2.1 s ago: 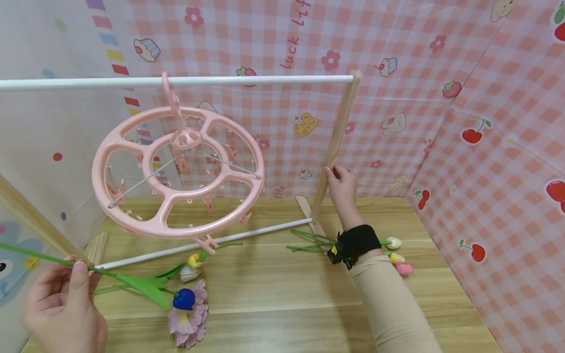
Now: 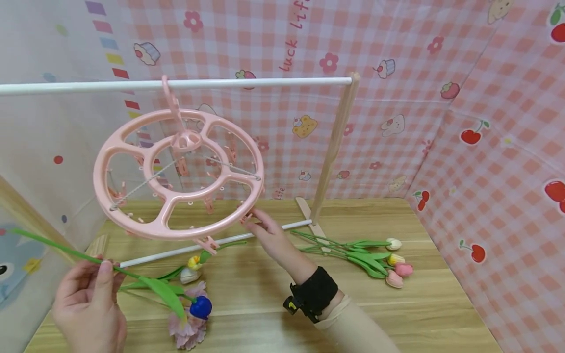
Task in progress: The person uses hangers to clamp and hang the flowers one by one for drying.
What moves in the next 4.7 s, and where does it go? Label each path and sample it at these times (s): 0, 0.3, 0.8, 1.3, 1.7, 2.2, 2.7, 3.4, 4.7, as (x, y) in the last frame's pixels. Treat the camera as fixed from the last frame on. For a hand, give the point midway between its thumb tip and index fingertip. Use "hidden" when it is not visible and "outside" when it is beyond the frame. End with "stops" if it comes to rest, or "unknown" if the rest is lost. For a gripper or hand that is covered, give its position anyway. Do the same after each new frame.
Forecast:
blue tulip with green stem: (150, 282) (155, 282) (163, 283) (178, 284) (192, 286) (208, 284) (214, 275) stops
round pink clip hanger: (180, 173) (179, 173) (182, 173) (189, 177) stops
left hand: (112, 255) (118, 255) (129, 255) (145, 257) (160, 266) (173, 270) (186, 268) stops
right hand: (245, 212) (246, 214) (246, 223) (240, 236) (233, 244) (225, 249) stops

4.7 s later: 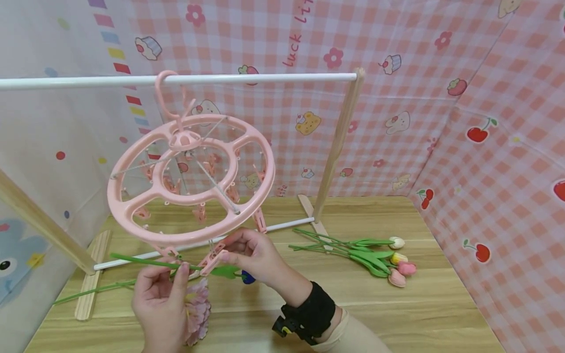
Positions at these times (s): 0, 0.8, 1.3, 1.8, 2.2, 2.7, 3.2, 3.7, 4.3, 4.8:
blue tulip with green stem: (218, 271) (213, 264) (212, 251) (213, 252) (214, 255) (211, 247) (202, 252) (216, 249) (221, 244) (227, 244)
round pink clip hanger: (191, 176) (191, 175) (187, 165) (188, 165) (189, 167) (185, 163) (194, 165) (187, 163) stops
yellow tulip with green stem: (185, 265) (185, 265) (185, 265) (185, 265) (162, 252) (163, 245) (176, 248) (173, 246) (183, 250) (181, 251)
left hand: (186, 263) (187, 259) (174, 259) (173, 252) (181, 247) (183, 245) (174, 243) (173, 243) (171, 248) (156, 252)
right hand: (225, 247) (223, 246) (228, 237) (231, 238) (225, 239) (221, 235) (226, 234) (227, 234) (232, 232) (260, 221)

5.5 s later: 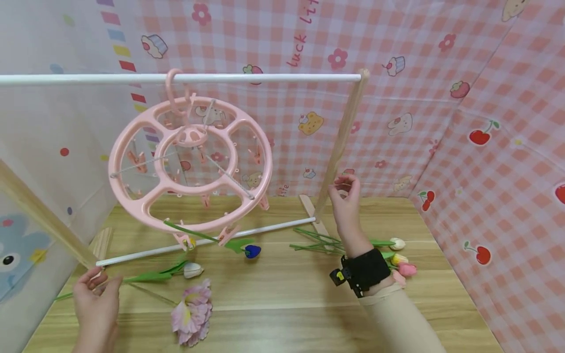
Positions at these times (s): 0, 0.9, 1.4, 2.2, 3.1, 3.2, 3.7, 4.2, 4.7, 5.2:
large pale pink flower: (187, 314) (187, 314) (187, 314) (189, 312) (185, 312) (185, 312) (187, 310) (186, 303) (191, 294) (198, 293)
left hand: (117, 267) (118, 280) (129, 279) (132, 274) (120, 268) (120, 267) (118, 259) (113, 257) stops
right hand: (330, 182) (337, 160) (330, 161) stops

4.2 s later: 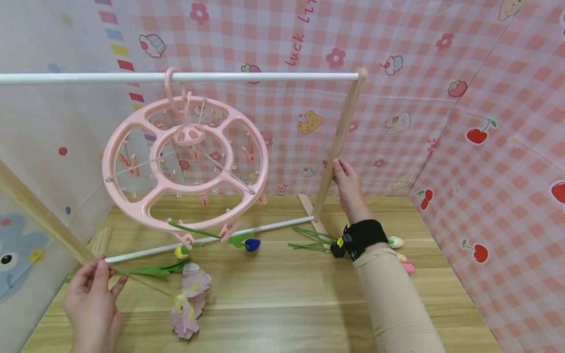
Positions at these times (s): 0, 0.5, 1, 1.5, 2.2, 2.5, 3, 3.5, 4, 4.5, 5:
large pale pink flower: (185, 301) (189, 293) (195, 293) (197, 294) (197, 294) (198, 294) (208, 294) (213, 295) (214, 296) stops
left hand: (112, 256) (109, 252) (112, 254) (115, 254) (116, 252) (118, 252) (130, 255) (138, 255) (139, 254) (141, 254) (146, 255)
right hand: (329, 160) (330, 160) (329, 160) (329, 159) (342, 172) (337, 182) (281, 182) (263, 188) (259, 184) (258, 196) (256, 205)

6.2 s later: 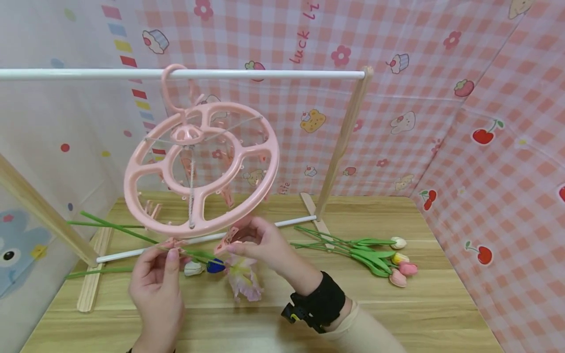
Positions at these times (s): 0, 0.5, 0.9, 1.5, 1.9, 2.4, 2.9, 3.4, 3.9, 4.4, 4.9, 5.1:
large pale pink flower: (237, 272) (234, 262) (234, 258) (234, 258) (236, 257) (236, 257) (235, 258) (236, 255) (242, 249) (252, 227) stops
left hand: (179, 245) (171, 233) (164, 229) (164, 228) (164, 227) (162, 227) (162, 227) (161, 226) (147, 242) (127, 248) (101, 253) (97, 252)
right hand: (233, 236) (235, 232) (235, 232) (234, 232) (234, 233) (235, 232) (235, 233) (234, 230) (236, 225) (258, 213) (279, 208) (289, 208)

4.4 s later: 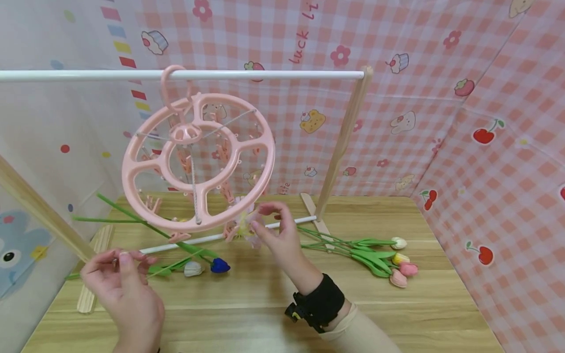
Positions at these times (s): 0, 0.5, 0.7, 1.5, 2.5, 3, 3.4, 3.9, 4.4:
left hand: (126, 249) (100, 254) (97, 253) (112, 255) (119, 257) (126, 261) (130, 263) (130, 260) (127, 265)
right hand: (258, 213) (278, 208) (288, 208) (339, 180) (337, 150) stops

